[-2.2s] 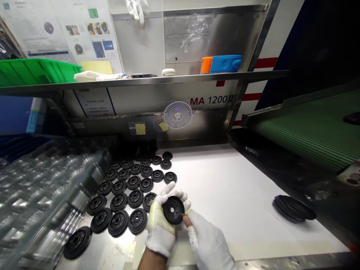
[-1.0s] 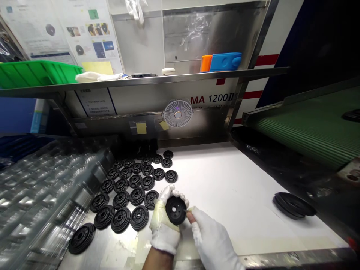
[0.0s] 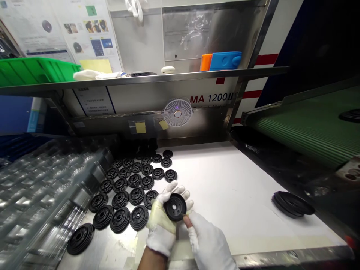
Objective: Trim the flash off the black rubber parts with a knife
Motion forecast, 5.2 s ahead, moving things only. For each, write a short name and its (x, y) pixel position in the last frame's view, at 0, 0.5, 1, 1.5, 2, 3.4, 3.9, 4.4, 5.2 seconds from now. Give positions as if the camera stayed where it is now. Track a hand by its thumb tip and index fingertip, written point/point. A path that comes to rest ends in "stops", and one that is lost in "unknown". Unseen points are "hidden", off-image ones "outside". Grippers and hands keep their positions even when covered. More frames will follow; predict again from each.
black round rubber part: (175, 207) (175, 208) (176, 209) (176, 210) (175, 207) (181, 206) (165, 187) stops
black round rubber part: (296, 202) (296, 202) (296, 202) (296, 202) (296, 202) (296, 202) (296, 204) (199, 219) (179, 211)
slim utility knife: (185, 216) (185, 218) (185, 219) (186, 219) (195, 213) (330, 200) (316, 195) (208, 205) (194, 210)
left hand: (172, 191)/(173, 184) (172, 192)/(172, 183) (173, 191)/(173, 185) (174, 189)/(171, 190) (172, 188)/(170, 189) (188, 212)/(187, 192) (183, 201)/(183, 189) unknown
right hand: (189, 219)/(186, 225) (189, 221)/(187, 227) (190, 223)/(187, 228) (188, 225)/(186, 231) (197, 217)/(193, 226) (320, 203)/(305, 194) (315, 198)/(310, 200) (210, 207)/(204, 200) (197, 214)/(197, 223)

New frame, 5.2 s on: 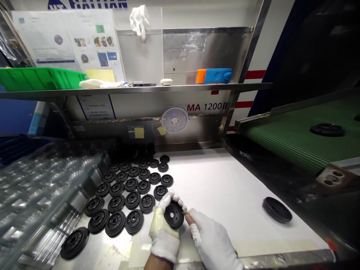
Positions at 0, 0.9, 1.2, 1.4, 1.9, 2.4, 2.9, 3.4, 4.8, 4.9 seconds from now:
slim utility knife: (187, 214) (184, 218) (181, 220) (181, 222) (176, 226) (177, 222) (177, 223) (177, 224) (184, 220) (181, 223)
left hand: (172, 195)/(172, 195) (170, 190)/(169, 190) (168, 192)/(167, 189) (170, 194)/(172, 189) (166, 190)/(166, 191) (165, 192)/(166, 189) (165, 191)/(164, 189) (166, 192)/(166, 192) (167, 198)/(168, 193) (167, 195)/(167, 193)
right hand: (191, 217)/(190, 227) (187, 221)/(185, 227) (184, 223)/(183, 230) (185, 225)/(182, 230) (183, 226)/(179, 231) (181, 226)/(180, 232) (181, 227)/(179, 233) (182, 228)/(180, 234) (187, 228)/(183, 229) (186, 228)/(184, 232)

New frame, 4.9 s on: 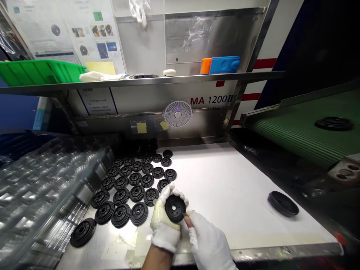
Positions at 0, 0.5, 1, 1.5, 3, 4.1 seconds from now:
black round rubber part: (175, 208) (174, 206) (173, 205) (174, 203) (178, 201) (196, 219)
slim utility knife: (186, 215) (181, 219) (180, 219) (181, 216) (214, 206) hidden
left hand: (171, 188)/(171, 186) (168, 187)/(167, 186) (168, 187)/(166, 187) (168, 185)/(167, 187) (166, 185)/(172, 181) (188, 199)/(197, 198)
right hand: (190, 220)/(188, 223) (186, 221)/(185, 228) (186, 222)/(185, 230) (186, 221)/(185, 229) (210, 207)/(208, 206) unknown

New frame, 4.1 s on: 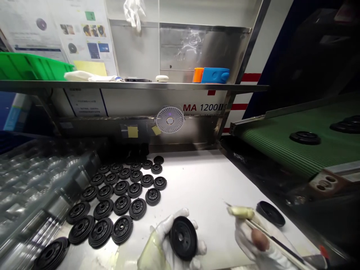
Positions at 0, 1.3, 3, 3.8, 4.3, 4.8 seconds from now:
black round rubber part: (183, 238) (181, 249) (182, 253) (183, 256) stops
slim utility knife: hidden (229, 238) (236, 244) (228, 242) (233, 244) (233, 243)
left hand: (175, 214)/(185, 212) (170, 215)/(196, 257) (172, 217)/(193, 252) (171, 220)/(194, 263) (172, 219)/(197, 265) (172, 220)/(192, 268)

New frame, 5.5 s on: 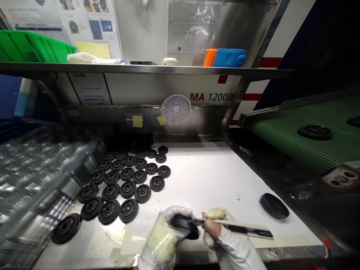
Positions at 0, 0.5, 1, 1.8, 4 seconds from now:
black round rubber part: (184, 227) (184, 227) (187, 240) (185, 228) (173, 164)
black round rubber part: (315, 133) (315, 133) (315, 133) (315, 133) outside
slim utility knife: (233, 227) (230, 232) (226, 214) (268, 227) (204, 231)
left hand: (195, 227)/(189, 215) (197, 229)/(188, 215) (193, 242)/(192, 223) (189, 227)/(185, 205) unknown
right hand: (208, 218)/(207, 224) (203, 220)/(200, 225) (207, 214)/(205, 222) (226, 215)/(224, 216) (204, 240)/(202, 241)

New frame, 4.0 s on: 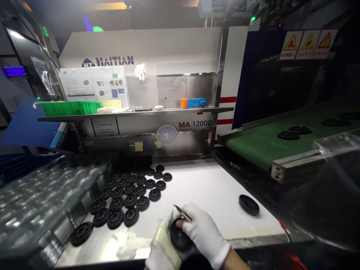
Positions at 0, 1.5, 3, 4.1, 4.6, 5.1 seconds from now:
black round rubber part: (181, 234) (158, 207) (158, 206) (157, 204) (159, 208) (159, 208)
slim utility knife: (183, 214) (173, 215) (169, 221) (168, 220) (168, 223) (166, 226)
right hand: (183, 219)/(182, 220) (175, 217)/(174, 225) (171, 223)/(169, 230) (171, 222)/(170, 232) (171, 224)/(169, 230) (170, 227)/(169, 235)

